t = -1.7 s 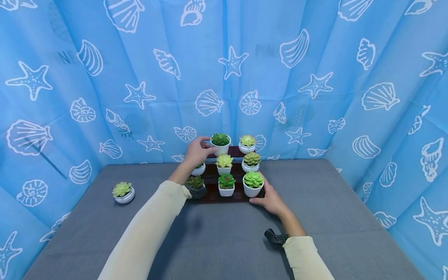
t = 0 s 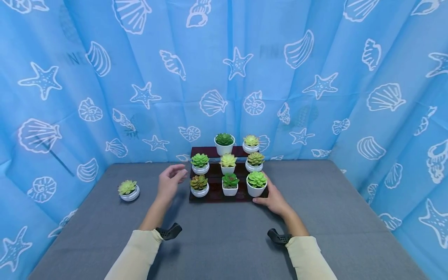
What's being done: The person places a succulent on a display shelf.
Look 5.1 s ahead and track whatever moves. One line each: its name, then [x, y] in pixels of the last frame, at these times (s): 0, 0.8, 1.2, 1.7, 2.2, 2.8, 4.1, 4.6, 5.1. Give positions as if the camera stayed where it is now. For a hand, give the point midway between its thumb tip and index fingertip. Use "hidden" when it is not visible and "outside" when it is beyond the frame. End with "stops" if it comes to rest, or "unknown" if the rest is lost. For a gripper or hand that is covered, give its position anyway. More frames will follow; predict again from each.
pale green succulent in a round white pot: [129, 191] [129, 191] [129, 191] [129, 191] [129, 191] [129, 191] [130, 189] [135, 188] [143, 183]
left hand: [189, 168] [168, 185] [163, 194] [146, 200] [127, 202] [126, 194] [132, 190] [138, 188] [145, 183]

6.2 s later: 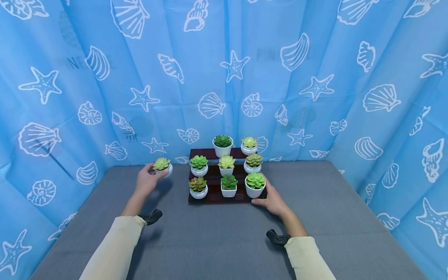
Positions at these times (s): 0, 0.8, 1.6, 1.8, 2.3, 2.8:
pale green succulent in a round white pot: [162, 167] [174, 151] [187, 148] [188, 147] [191, 147] [196, 146]
left hand: [165, 167] [177, 150] [189, 147] [190, 147] [193, 146] [196, 146]

